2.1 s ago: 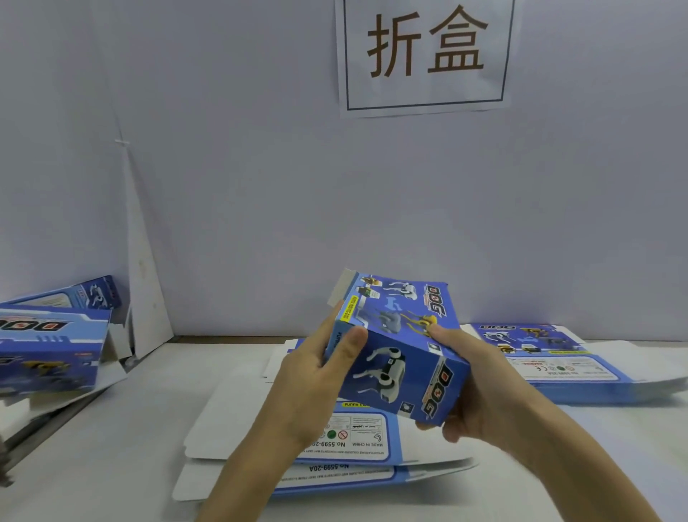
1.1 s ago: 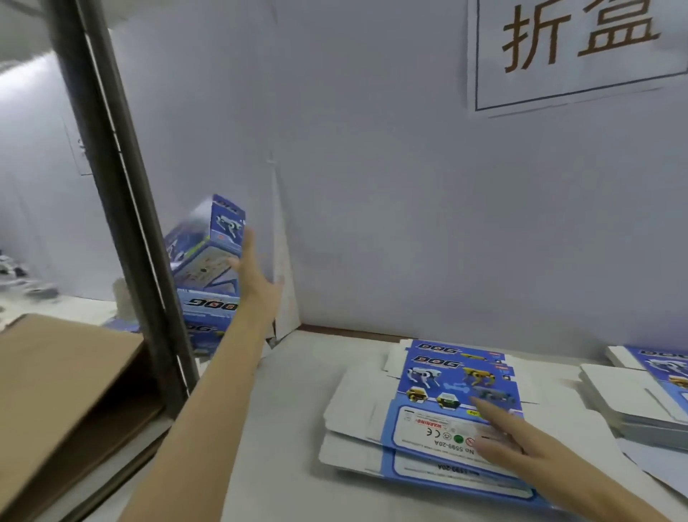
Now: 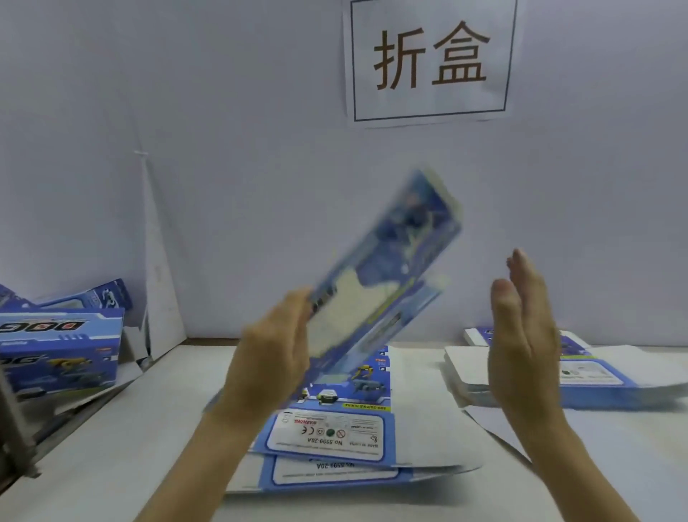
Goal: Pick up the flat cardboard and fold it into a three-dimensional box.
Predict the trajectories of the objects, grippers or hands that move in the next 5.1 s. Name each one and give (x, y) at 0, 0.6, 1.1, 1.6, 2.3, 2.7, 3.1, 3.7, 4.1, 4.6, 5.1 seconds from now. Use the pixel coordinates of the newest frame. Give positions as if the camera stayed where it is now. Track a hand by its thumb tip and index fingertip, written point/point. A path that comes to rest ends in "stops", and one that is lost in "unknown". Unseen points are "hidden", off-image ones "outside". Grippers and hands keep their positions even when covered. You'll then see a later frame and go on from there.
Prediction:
blue robot dog toy box: (355, 296) (358, 292) (372, 303) (397, 325) (412, 336) (409, 338) (408, 339) (359, 317) (381, 317) (408, 296) (424, 316)
left hand: (301, 303)/(304, 292) (302, 291)/(282, 262) (350, 340)/(334, 296) (336, 318)/(337, 308) (350, 333)/(344, 310) (347, 330)/(340, 312) (347, 331)/(340, 313) (408, 349)/(378, 300) (334, 320)/(333, 293) (380, 377)/(340, 284) (396, 400)/(362, 297)
right hand: (492, 278)/(510, 246) (404, 314)/(426, 264) (424, 349)/(396, 320) (435, 339)/(421, 327) (453, 327)/(442, 310) (450, 326)/(439, 316) (447, 326)/(439, 310) (401, 331)/(367, 309) (442, 311)/(443, 279) (494, 283)/(430, 285) (518, 302)/(443, 289)

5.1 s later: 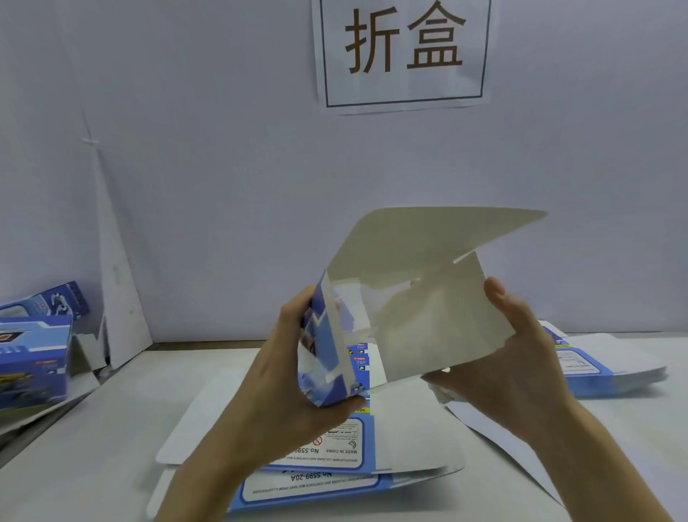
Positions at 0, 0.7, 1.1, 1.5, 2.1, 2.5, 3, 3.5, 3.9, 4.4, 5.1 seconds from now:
blue robot dog toy box: (398, 317) (389, 332) (397, 333) (385, 341) (351, 347) (381, 310) (375, 321) (366, 320) (359, 335) (353, 331) (351, 340)
left hand: (371, 409)/(333, 295) (363, 400)/(344, 289) (345, 326)/(349, 296) (368, 324)/(356, 315) (270, 324)/(279, 364) (375, 352)/(295, 251) (360, 373)/(343, 309) (377, 397)/(307, 257) (380, 383)/(322, 261) (361, 409)/(319, 269) (370, 415)/(340, 283)
right hand: (502, 297)/(420, 285) (430, 337)/(420, 362) (455, 334)/(450, 363) (439, 333)/(447, 376) (406, 341)/(398, 334) (429, 330)/(430, 323) (423, 296)/(415, 340) (497, 273)/(467, 264) (410, 335)/(393, 334) (478, 285)/(477, 261) (473, 291)/(440, 285)

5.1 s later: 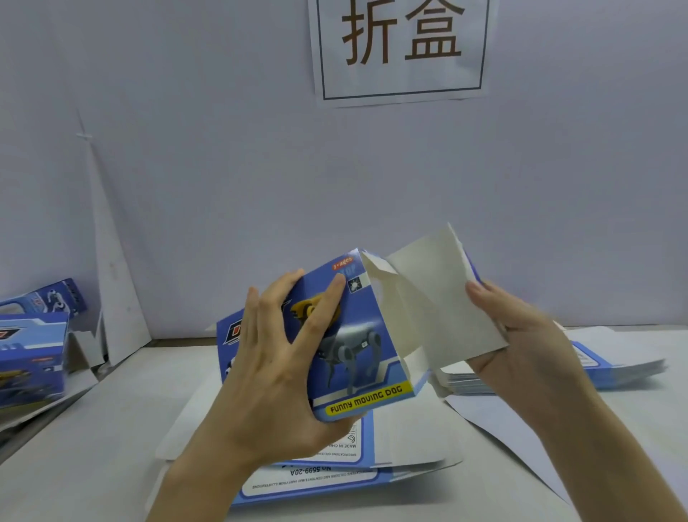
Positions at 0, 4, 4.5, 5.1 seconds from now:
blue robot dog toy box: (349, 334) hidden (387, 322) (389, 343)

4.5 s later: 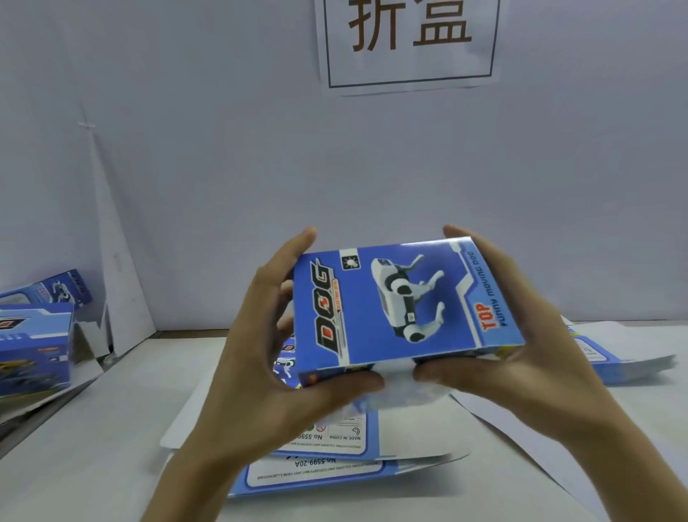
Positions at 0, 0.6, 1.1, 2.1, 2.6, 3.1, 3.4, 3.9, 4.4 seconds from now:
blue robot dog toy box: (398, 312) (397, 335) (399, 270) (385, 391) (380, 388) (380, 387) (386, 394) (398, 394) (396, 386)
left hand: (393, 394)/(326, 228) (403, 388)/(369, 281) (354, 368)/(355, 311) (301, 332)/(316, 337) (322, 331)/(328, 325) (320, 310)/(328, 316) (308, 324)/(334, 327) (325, 357)/(339, 354) (345, 401)/(334, 329)
right hand: (417, 383)/(440, 231) (377, 373)/(375, 264) (440, 291)/(446, 252) (445, 309)/(400, 307) (442, 315)/(443, 277) (458, 315)/(443, 278) (469, 327)/(441, 305) (492, 332)/(458, 306) (480, 324)/(449, 300)

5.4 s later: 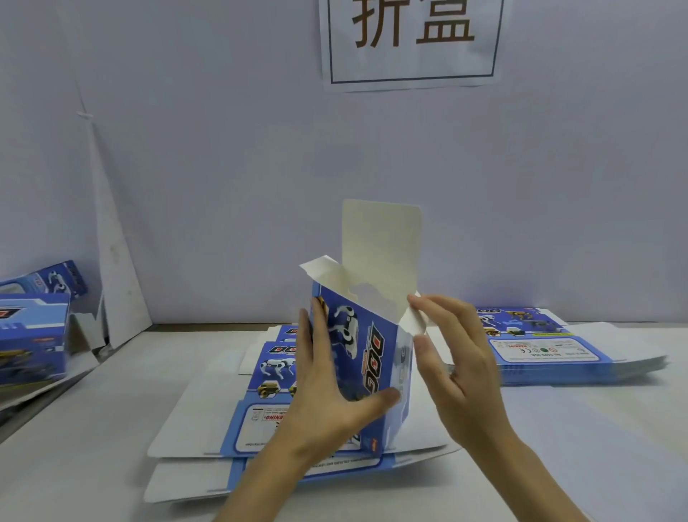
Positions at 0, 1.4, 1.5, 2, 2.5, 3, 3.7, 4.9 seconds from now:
blue robot dog toy box: (363, 361) (355, 362) (355, 363) (354, 361) (360, 359) (328, 350) (353, 343) (350, 338)
left hand: (397, 385)/(318, 298) (386, 395)/(305, 303) (389, 396)/(310, 303) (383, 396)/(302, 304) (396, 401)/(306, 313) (380, 374)/(264, 303) (344, 375)/(331, 357) (327, 368)/(327, 360)
right hand: (421, 332)/(409, 300) (408, 317)/(415, 315) (401, 341)/(403, 339) (412, 243)/(398, 223) (399, 234)/(388, 214) (389, 216)/(396, 194) (378, 394)/(383, 350) (377, 395)/(384, 356)

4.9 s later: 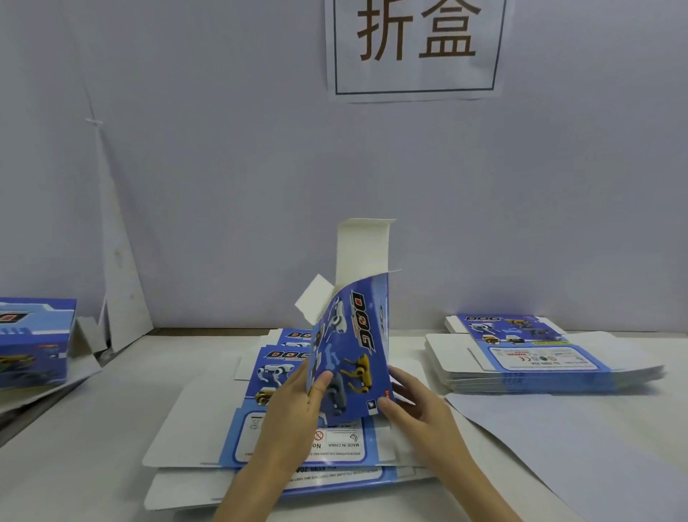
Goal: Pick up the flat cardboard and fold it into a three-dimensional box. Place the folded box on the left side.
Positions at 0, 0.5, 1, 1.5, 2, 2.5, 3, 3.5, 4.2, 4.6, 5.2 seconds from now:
blue robot dog toy box: (351, 344) (379, 333) (144, 222) hidden hidden hidden hidden hidden hidden hidden hidden
blue robot dog toy box: (333, 433) (333, 433) (333, 433) (301, 401) (317, 396) (360, 316) (372, 319) (378, 329) (376, 331) (380, 326) (342, 303)
left hand: (329, 374)/(329, 366) (325, 390)/(311, 322) (107, 260)/(125, 266) (326, 438)/(328, 392) (299, 405)/(324, 380) (311, 295)/(291, 253) (345, 312)/(331, 271) (330, 330)/(304, 306) (324, 324)/(305, 304) (331, 311)/(295, 261) (302, 296)/(308, 279)
right hand: (378, 401)/(385, 363) (381, 394)/(385, 347) (308, 450)/(302, 399) (327, 453)/(325, 421) (356, 402)/(347, 402) (428, 292)/(434, 271) (376, 328)/(358, 311) (414, 326)/(405, 314) (422, 321)/(409, 316) (436, 306)/(414, 309) (385, 313)/(406, 252)

